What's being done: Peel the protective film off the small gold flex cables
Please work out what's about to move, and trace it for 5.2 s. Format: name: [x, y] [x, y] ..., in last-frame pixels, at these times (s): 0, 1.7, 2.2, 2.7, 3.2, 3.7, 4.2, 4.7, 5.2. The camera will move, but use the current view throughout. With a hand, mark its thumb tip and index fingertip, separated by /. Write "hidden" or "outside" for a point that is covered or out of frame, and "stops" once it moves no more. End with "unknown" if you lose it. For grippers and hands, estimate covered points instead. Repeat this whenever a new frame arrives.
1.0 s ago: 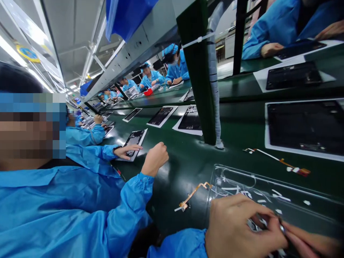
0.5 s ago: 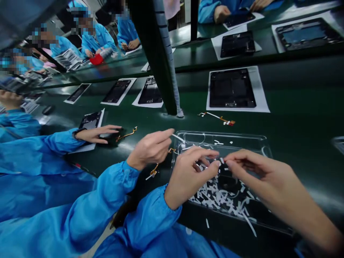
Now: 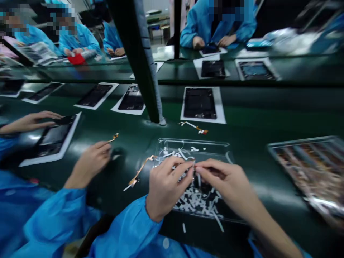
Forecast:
gold flex cable: [195, 166] [196, 170] [179, 164] [199, 174] [196, 169] [194, 167] [192, 157] [192, 161] [136, 144]
left hand: [194, 171]/[197, 166] [192, 169]/[195, 167] [175, 165]/[180, 162] [196, 176]/[197, 171] [191, 171]/[194, 170] [195, 173]/[188, 176] [188, 165]/[191, 172] [188, 169]/[194, 173] [122, 144]/[126, 146]
right hand: [198, 169]/[193, 169] [199, 177]/[194, 170] unknown

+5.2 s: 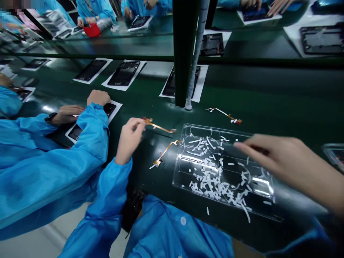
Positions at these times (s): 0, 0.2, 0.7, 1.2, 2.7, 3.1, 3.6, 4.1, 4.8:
gold flex cable: [158, 127] [144, 122] stops
gold flex cable: [225, 115] [225, 115] [233, 112] [247, 174] [244, 155] [239, 157] [241, 154] [244, 157] [218, 146]
left hand: [145, 125]/[148, 128] [132, 129]/[127, 120] [162, 146]/[164, 143] [232, 164]/[233, 161] [238, 159]/[240, 155] [232, 156]/[231, 156] [235, 148]/[236, 150] [243, 158]/[241, 154] [217, 144]/[213, 151]
right hand: [234, 146]/[240, 149] [217, 112]/[224, 108] [221, 104]/[223, 102] [254, 174]/[241, 170] [249, 159]/[240, 160] [240, 158]/[233, 158] [242, 159]/[236, 157] [243, 165]/[232, 157] [292, 184]/[277, 158]

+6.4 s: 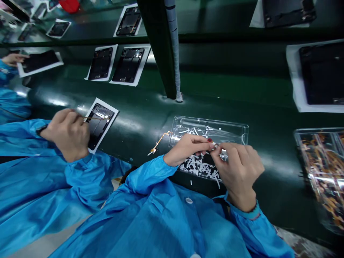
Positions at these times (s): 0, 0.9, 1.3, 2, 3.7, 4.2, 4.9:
gold flex cable: [214, 146] [212, 140] [213, 141] [210, 139] hidden hidden hidden
clear tray of gold flex cables: [325, 173] [325, 173] [325, 173] hidden outside outside outside
clear plastic tray lid: [325, 172] [325, 172] [325, 172] hidden outside hidden hidden
left hand: [219, 147]/[212, 151] [210, 142]/[213, 141] [213, 143]/[212, 148] [208, 144]/[209, 149] [340, 124]/[337, 113] [320, 169]/[330, 159] [305, 164]/[325, 157]
right hand: [219, 150]/[216, 148] [214, 152]/[213, 151] [212, 149]/[212, 143] [209, 148]/[212, 145] outside unknown

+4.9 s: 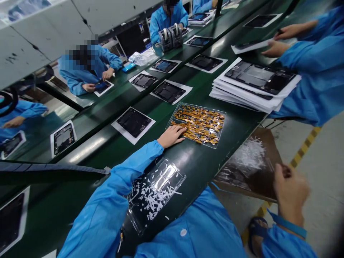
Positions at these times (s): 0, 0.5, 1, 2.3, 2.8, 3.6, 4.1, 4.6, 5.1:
bunch of gold flex cables: hidden [193, 136] [191, 136] [125, 163] [137, 154] [135, 157] stops
gold flex cable: hidden hidden hidden [160, 154] [160, 154] [157, 175] [147, 189] [142, 192] [144, 192]
left hand: [185, 138]/[186, 129] [186, 137]/[186, 134] [184, 136]/[187, 136] [123, 164]/[128, 161] [122, 170]/[125, 165] [132, 187]/[144, 182] [144, 201]/[145, 199] [134, 203]/[137, 198] [136, 204]/[137, 197]
right hand: [272, 155]/[270, 155] [194, 144]/[196, 137] [195, 146]/[196, 140] [124, 159]/[135, 158] [144, 142]/[145, 138] [159, 174]/[149, 175] [150, 195]/[141, 193] [138, 203]/[139, 195] [137, 203]/[142, 196]

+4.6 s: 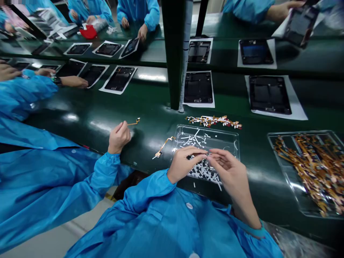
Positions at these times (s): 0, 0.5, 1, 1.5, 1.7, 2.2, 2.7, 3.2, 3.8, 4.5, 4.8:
gold flex cable: [207, 153] [206, 154] [207, 152] [212, 148] [210, 149] [210, 148] [210, 150] [210, 152] [212, 151] [210, 145] [210, 145]
left hand: [207, 156]/[208, 154] [203, 156]/[206, 152] [200, 152]/[204, 147] [208, 151]/[210, 147] [207, 149]/[209, 147] [206, 150]/[210, 145] [202, 142]/[205, 137] [204, 148]/[205, 150] [213, 153]/[214, 153] [207, 148]/[209, 147] [208, 148]/[205, 149]
right hand: [209, 159]/[208, 153] [205, 157]/[204, 155] [213, 154]/[210, 154] [213, 150]/[210, 150] [212, 150]/[208, 150] [216, 154]/[214, 154] [214, 156]/[212, 157] [216, 157]/[213, 157] [208, 156]/[205, 140] [213, 149]/[212, 139] [212, 149]/[210, 150]

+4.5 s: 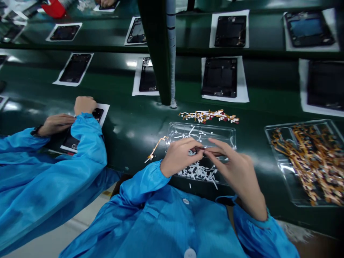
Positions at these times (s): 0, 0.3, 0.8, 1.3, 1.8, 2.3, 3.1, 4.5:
gold flex cable: [205, 149] [205, 148] [202, 142] [199, 142] [201, 142] [139, 131] [130, 135] [130, 135]
gold flex cable: hidden hidden hidden hidden hidden hidden [217, 115] [230, 117]
left hand: [202, 151]/[204, 149] [203, 150]/[200, 151] [200, 142]/[195, 144] [202, 143]/[200, 147] [201, 146]/[203, 147] [125, 129]/[128, 130] [177, 143]/[181, 140] [235, 125]/[232, 114]
right hand: [209, 152]/[207, 141] [207, 150]/[206, 152] [201, 148]/[200, 149] [203, 151]/[201, 144] [205, 145]/[204, 145] [219, 133]/[221, 133] [221, 113]/[221, 114] [236, 120]/[235, 113]

